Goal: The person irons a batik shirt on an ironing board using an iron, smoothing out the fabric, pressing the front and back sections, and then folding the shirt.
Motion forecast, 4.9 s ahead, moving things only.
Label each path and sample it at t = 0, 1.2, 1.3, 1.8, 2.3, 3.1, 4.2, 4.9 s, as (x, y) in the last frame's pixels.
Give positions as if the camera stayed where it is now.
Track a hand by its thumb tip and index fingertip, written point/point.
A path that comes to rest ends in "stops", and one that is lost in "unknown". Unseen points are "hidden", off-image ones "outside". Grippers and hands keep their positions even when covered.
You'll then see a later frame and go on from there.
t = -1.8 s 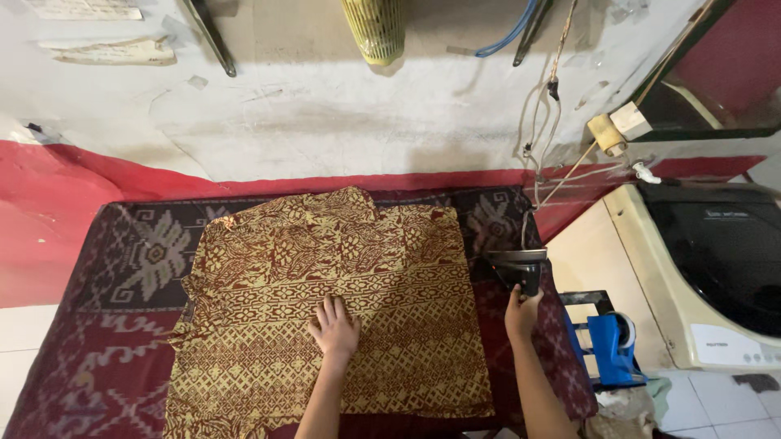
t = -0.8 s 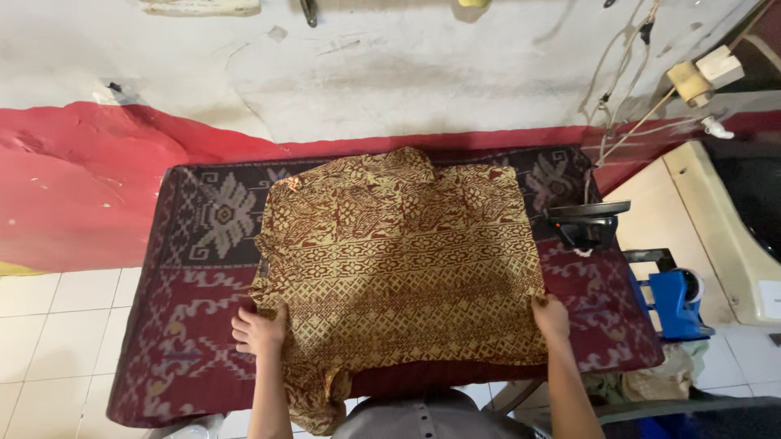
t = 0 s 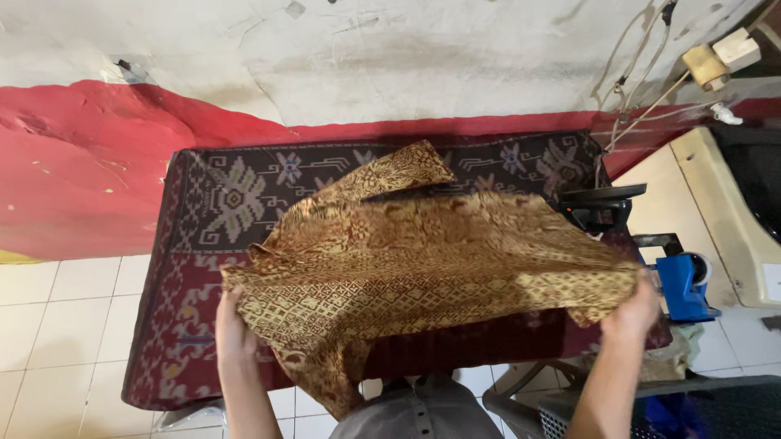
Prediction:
gold and brown batik shirt: (415, 268) (416, 282) (417, 279) (424, 248) (425, 250) (428, 239) (428, 235) (425, 247)
left hand: (239, 291)/(243, 280) (308, 260)/(295, 257) (304, 240)/(295, 241) (346, 224)/(312, 215) (347, 148)/(342, 153) (301, 269)/(284, 267) (298, 248)/(304, 245) (303, 256)/(305, 249)
right hand: (646, 270)/(633, 264) (520, 234)/(517, 241) (533, 210)/(526, 220) (501, 179)/(498, 180) (408, 219)/(405, 216) (380, 300)/(386, 294) (377, 256)/(382, 255) (396, 266)/(393, 270)

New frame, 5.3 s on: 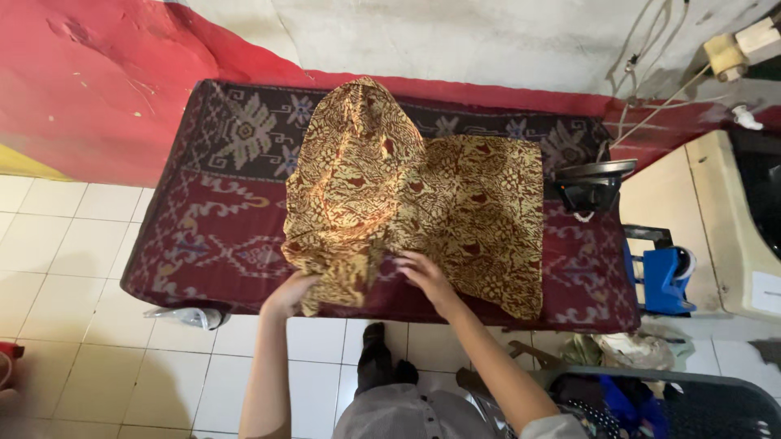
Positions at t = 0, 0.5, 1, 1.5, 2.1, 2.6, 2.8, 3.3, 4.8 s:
gold and brown batik shirt: (415, 213) (414, 214) (420, 223) (419, 226) (419, 224) (415, 227) (415, 234) (419, 227) (418, 221)
left hand: (323, 275)/(331, 268) (297, 292)/(298, 279) (292, 307)/(298, 311) (291, 260)/(286, 268) (284, 248)/(269, 256) (292, 203)/(282, 203) (285, 207)/(276, 208) (300, 172)/(294, 168) (343, 158)/(335, 147)
right hand: (409, 266)/(406, 255) (526, 295)/(557, 291) (564, 289)/(569, 292) (554, 288)/(562, 288) (550, 279)/(561, 279) (544, 231)/(556, 237) (552, 238)/(559, 242) (504, 209)/(520, 200) (392, 153)/(399, 147)

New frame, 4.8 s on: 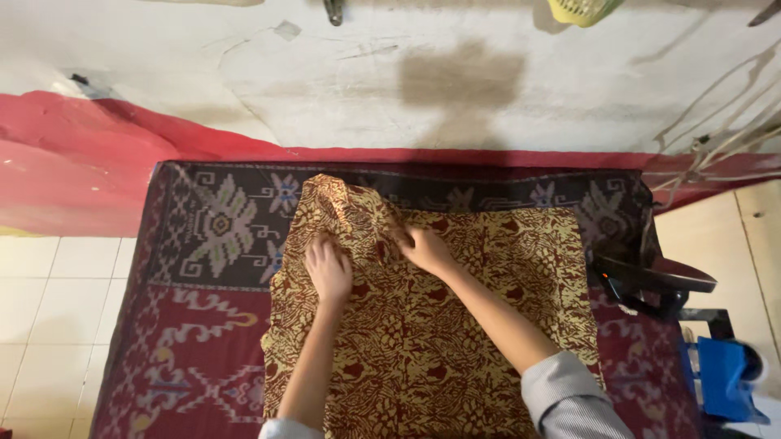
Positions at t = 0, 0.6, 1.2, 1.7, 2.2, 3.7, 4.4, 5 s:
black electric iron: (649, 287) (649, 287) (649, 287) (649, 287) (649, 287) (649, 287) (643, 286) (533, 347)
left hand: (340, 251)/(328, 238) (352, 270)/(338, 248) (356, 270)/(339, 245) (405, 339)/(395, 311) (349, 379)/(335, 351) (385, 333)/(373, 305) (389, 319)/(375, 293) (403, 364)/(383, 340)
right hand: (398, 244)/(405, 230) (373, 256)/(360, 251) (386, 293)/(393, 266) (453, 334)/(455, 327) (494, 380)/(505, 350) (553, 343)/(564, 330) (652, 293)/(657, 294) (528, 341)/(537, 332)

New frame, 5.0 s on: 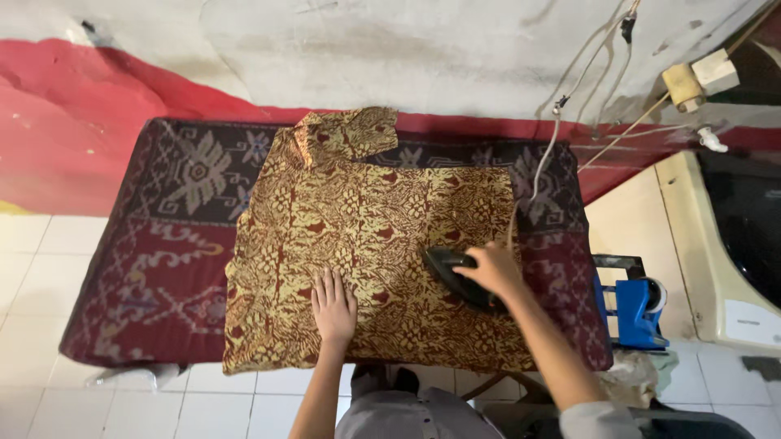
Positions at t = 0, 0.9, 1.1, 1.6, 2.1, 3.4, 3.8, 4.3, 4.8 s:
black electric iron: (464, 277) (456, 259) (451, 244) (464, 201) (499, 212) (446, 193) (393, 208) (410, 193) (523, 234)
left hand: (350, 292)/(334, 271) (355, 288)/(339, 267) (374, 267)/(363, 241) (390, 250)/(382, 222) (390, 253)/(381, 226) (375, 248)/(366, 222) (324, 245)/(309, 224) stops
right hand: (459, 271)/(468, 265) (448, 245)/(468, 248) (445, 230)/(466, 229) (458, 178)/(476, 190) (498, 185)/(519, 195) (432, 167)/(457, 160) (383, 203)/(403, 201) (396, 182)/(417, 182) (515, 210)/(539, 222)

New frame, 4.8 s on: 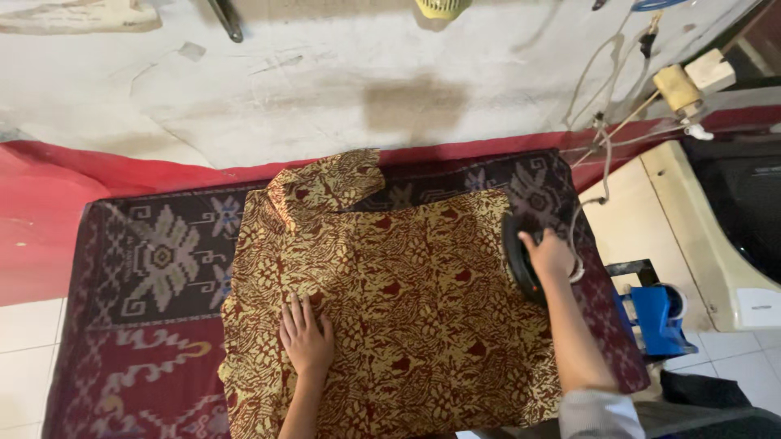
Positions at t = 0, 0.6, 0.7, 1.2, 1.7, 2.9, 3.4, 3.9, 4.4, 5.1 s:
black electric iron: (532, 257) (461, 268) (460, 281) (519, 358) (516, 372) (526, 385) (465, 395) (432, 396) (436, 397) (421, 373)
left hand: (324, 316)/(302, 294) (360, 327)/(341, 308) (393, 342)/(374, 317) (417, 381)/(396, 357) (421, 392)/(401, 367) (398, 408)/(383, 381) (327, 414)/(304, 397) (252, 430)/outside (235, 426)/(239, 429) (302, 390)/(292, 378)
right hand: (520, 234)/(546, 241) (452, 254)/(474, 255) (450, 270)/(466, 257) (505, 342)/(532, 343) (502, 367)/(525, 362) (512, 383)/(535, 374) (449, 401)/(468, 384) (420, 402)/(435, 388) (421, 397)/(437, 383) (405, 369)/(422, 360)

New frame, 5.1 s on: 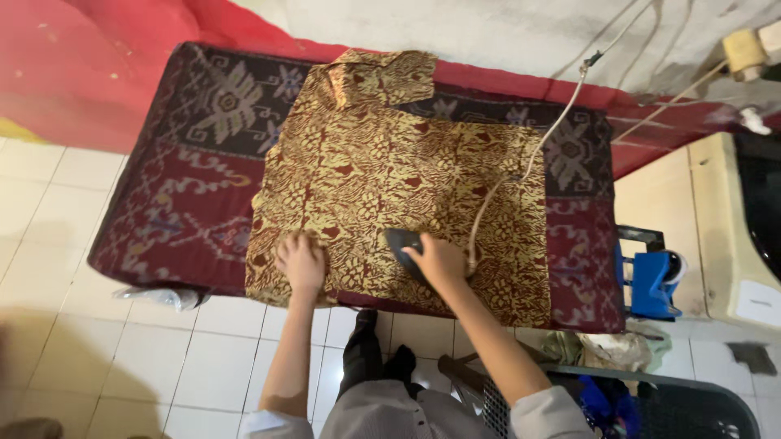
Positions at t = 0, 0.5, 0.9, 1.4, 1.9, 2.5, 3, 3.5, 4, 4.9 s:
black electric iron: (419, 257) (439, 246) (430, 204) (470, 235) (426, 170) (445, 183) (451, 143) (472, 182) (403, 152) (378, 146)
left hand: (314, 242)/(309, 230) (344, 230)/(340, 214) (341, 220)/(335, 206) (375, 196)/(370, 177) (374, 195)/(363, 176) (376, 193)/(366, 167) (376, 190)/(366, 166) (377, 190)/(366, 168) (338, 199)/(326, 177) (316, 210)/(296, 187)
right hand: (406, 249)/(423, 248) (429, 237)/(444, 234) (418, 189)/(434, 191) (462, 217)/(476, 226) (414, 158)/(432, 161) (434, 174)/(455, 176) (439, 124)/(461, 129) (462, 172)/(483, 179) (389, 136)/(411, 141) (362, 132)/(386, 134)

